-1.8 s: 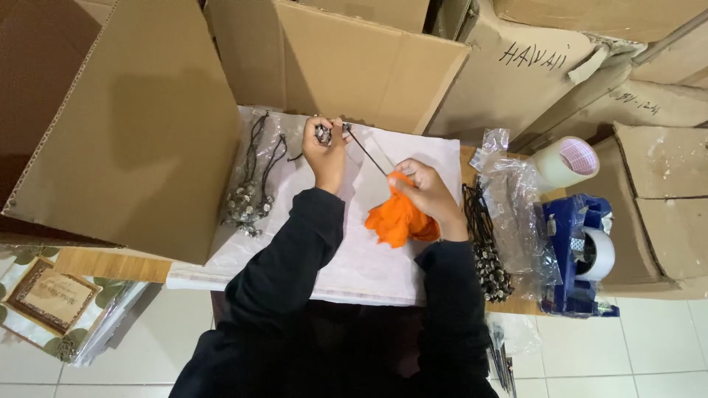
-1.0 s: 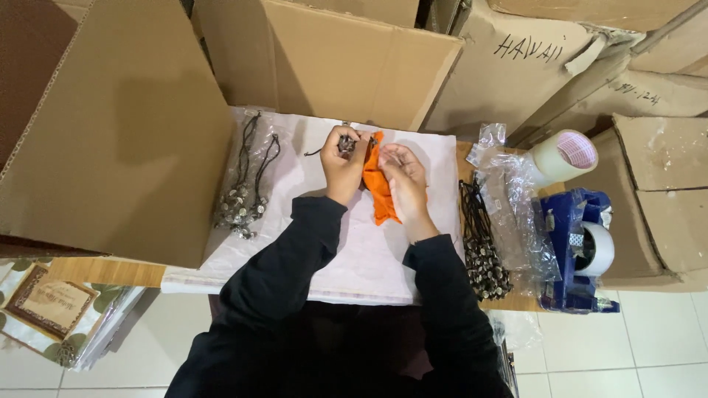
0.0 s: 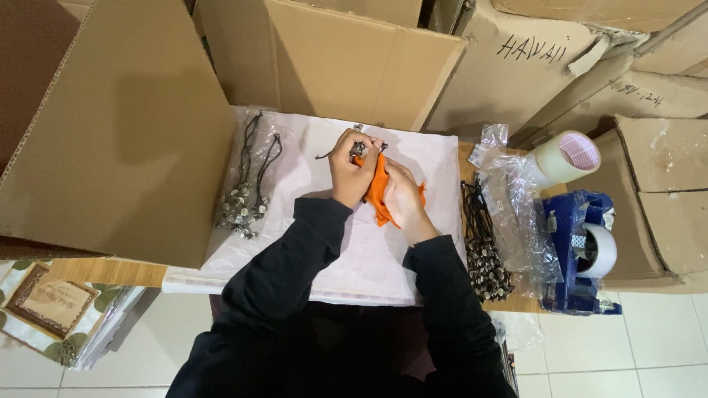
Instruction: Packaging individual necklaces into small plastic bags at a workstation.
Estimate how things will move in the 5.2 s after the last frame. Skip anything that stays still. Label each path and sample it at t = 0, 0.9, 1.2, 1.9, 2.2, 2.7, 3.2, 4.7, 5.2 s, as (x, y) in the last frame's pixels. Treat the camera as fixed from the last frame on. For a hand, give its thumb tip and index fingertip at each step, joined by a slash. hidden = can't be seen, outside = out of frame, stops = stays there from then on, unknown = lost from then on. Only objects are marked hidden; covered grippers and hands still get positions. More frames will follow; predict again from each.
black cord necklace with silver beads: (360, 149) (358, 148) (350, 145) (319, 132) (315, 132) (310, 131) (313, 133) (347, 147) (360, 145)
orange cloth: (379, 191) (381, 190) (380, 191) (381, 196) (385, 195) (391, 191) (388, 190) (457, 180) (457, 180)
left hand: (377, 141)/(371, 150) (382, 144)/(369, 150) (373, 139)/(363, 146) (341, 119)/(328, 130) (334, 117)/(321, 130) (324, 114)/(313, 126) (331, 117)/(320, 128) (341, 126)/(351, 117) (349, 140)/(372, 123)
right hand: (377, 160)/(372, 156) (386, 154)/(378, 157) (384, 157)/(378, 167) (384, 163)/(380, 172) (394, 155)/(386, 161) (401, 153)/(396, 161) (407, 151)/(400, 164) (352, 184)/(355, 161) (351, 185)/(358, 164)

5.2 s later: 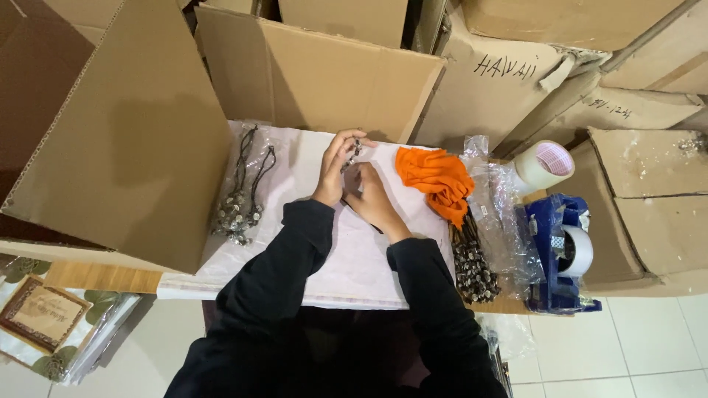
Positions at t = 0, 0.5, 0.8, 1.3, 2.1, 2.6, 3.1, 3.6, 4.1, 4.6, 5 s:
black cord necklace with silver beads: (352, 155) (344, 153) (353, 166) (377, 155) (393, 171) (380, 165) (390, 176) stops
left hand: (341, 148)/(362, 133) (314, 129)/(320, 120) (304, 128)/(307, 118) (319, 129)/(316, 117) (389, 183)/(388, 187) (370, 166)/(362, 166) (370, 173)/(353, 181) (371, 175)/(353, 185) (384, 187)/(368, 188) (375, 153)/(379, 158) (373, 152)/(378, 156)
right hand: (344, 193)/(350, 173) (352, 182)/(350, 180) (367, 180)/(366, 166) (406, 158)/(408, 150) (398, 154)/(402, 153) (387, 163)/(380, 163) (416, 151)/(412, 160) (392, 163)/(390, 167) (385, 159)/(383, 156) (400, 157)/(394, 153) (396, 160)/(389, 156)

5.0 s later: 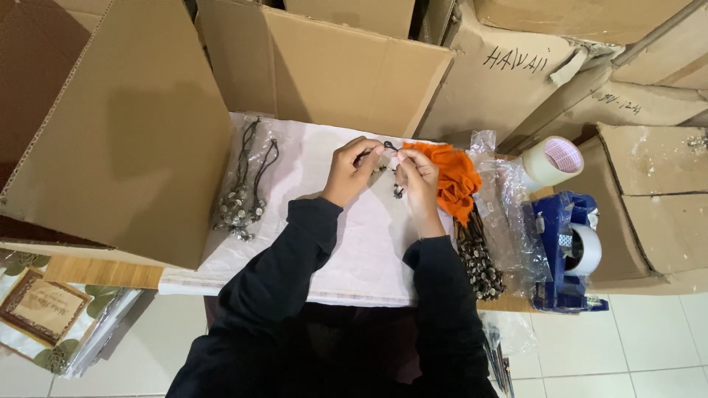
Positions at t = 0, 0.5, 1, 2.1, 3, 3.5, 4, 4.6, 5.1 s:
black cord necklace with silver beads: (395, 177) (394, 178) (392, 183) (393, 189) (393, 191) (398, 186) (398, 184) (395, 179) (383, 168)
left hand: (379, 148)/(384, 152) (383, 150)/(382, 151) (381, 152)/(383, 156) (385, 163)/(383, 161) (384, 162)/(386, 159) (384, 158)/(385, 161) (382, 156)/(383, 158) (381, 157)/(384, 157) (381, 151)/(386, 147)
right hand: (402, 156)/(395, 152) (396, 157)/(389, 155) (393, 156)/(385, 157) (391, 162)/(387, 168) (392, 159)/(390, 159) (390, 159)/(389, 155) stops

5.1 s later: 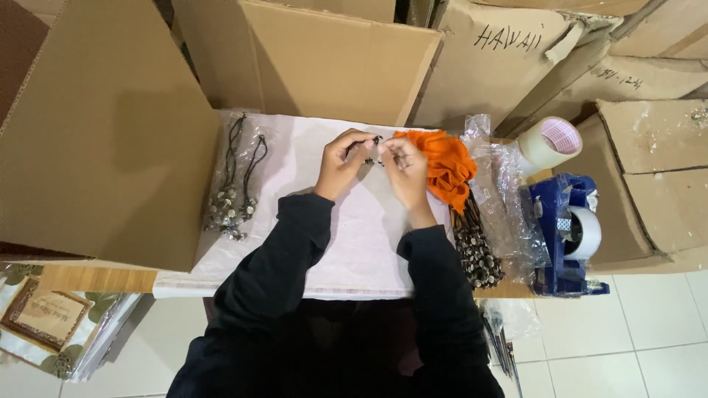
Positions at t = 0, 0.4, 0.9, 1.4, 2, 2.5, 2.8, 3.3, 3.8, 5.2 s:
black cord necklace with silver beads: (375, 159) (375, 171) (377, 173) (354, 167) (393, 131) (377, 159) (367, 145) (387, 149) (364, 172) (381, 173)
small clear plastic bag: hidden hidden hidden hidden hidden hidden hidden (499, 189) (507, 124) (370, 185)
left hand: (371, 142)/(376, 137) (372, 143)/(379, 138) (365, 138)/(376, 141) (335, 104)/(344, 110) (394, 121)/(404, 131) (467, 164)/(473, 140) (466, 166)/(476, 131) (489, 146)/(490, 142) (492, 105)/(485, 96) (361, 131)/(349, 118)
right hand: (382, 147)/(382, 143) (374, 148)/(387, 132) (382, 148)/(394, 126) (349, 184)/(354, 180) (366, 175)/(366, 147) (412, 154)/(414, 139) (437, 159)/(436, 147) (428, 144)/(421, 136) (382, 132)/(372, 130) (355, 178)/(366, 177)

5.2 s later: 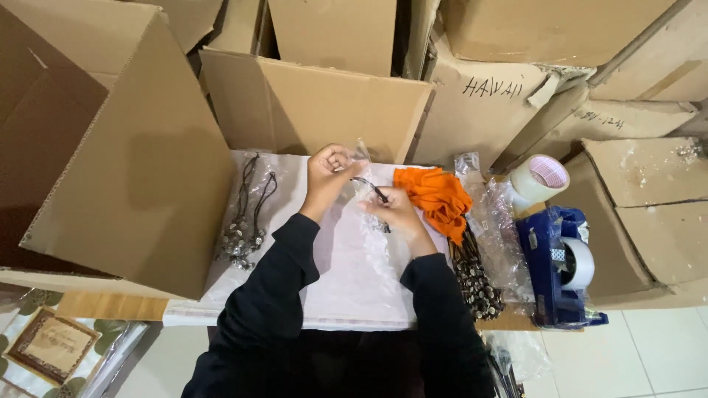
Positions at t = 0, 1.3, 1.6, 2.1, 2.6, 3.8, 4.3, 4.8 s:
black cord necklace with silver beads: (381, 200) (447, 190) (416, 130) (381, 116) (369, 122) (355, 119) (369, 127) (384, 146)
small clear plastic bag: (371, 210) (370, 210) (371, 222) (369, 222) (370, 220) (374, 217) (363, 234) (346, 237)
left hand: (362, 163)/(352, 152) (366, 160)/(349, 143) (376, 170)/(360, 148) (380, 174)/(358, 159) (378, 174)/(356, 160) (374, 167)/(354, 150) (374, 173)/(376, 177) (369, 168)/(377, 174)
right hand: (357, 204)/(367, 204) (491, 133)/(468, 145) (516, 48)/(472, 63) (453, 24)/(423, 52) (412, 30)/(398, 53) (349, 43)/(349, 58) (370, 23)/(354, 56) (399, 59)/(377, 75)

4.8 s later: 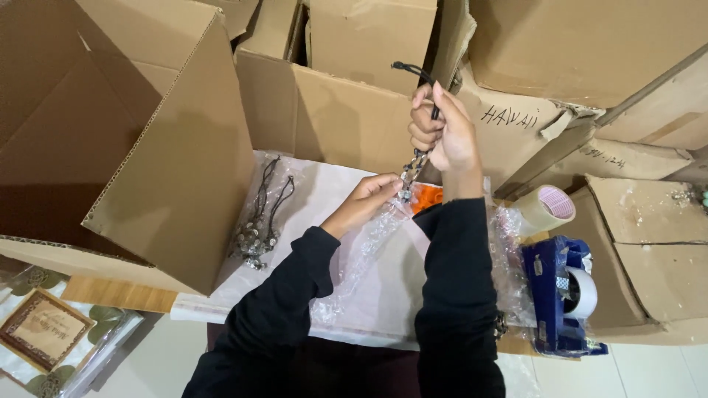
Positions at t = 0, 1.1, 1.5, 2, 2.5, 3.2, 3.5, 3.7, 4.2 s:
black cord necklace with silver beads: (415, 165) (396, 170) (417, 165) (437, 175) (432, 167) (437, 157) (437, 156) (449, 153) (457, 150)
small clear plastic bag: (365, 249) (361, 234) (383, 198) (402, 202) (408, 189) (409, 191) (414, 177) (418, 178) (429, 165)
left hand: (394, 184)/(401, 191) (387, 162)/(406, 169) (416, 146)/(433, 167) (433, 149)/(445, 163) (432, 138)/(449, 152) (437, 132)/(457, 124) (428, 186)/(441, 155) (431, 190)/(439, 159) (442, 179)/(451, 157)
right hand: (439, 85)/(416, 98) (421, 109)/(410, 112) (444, 110)/(436, 116) (468, 113)/(458, 117) (480, 109)/(469, 115) (446, 133)/(459, 118) (469, 125)/(482, 116) (481, 121)/(495, 113) (488, 122)/(503, 113)

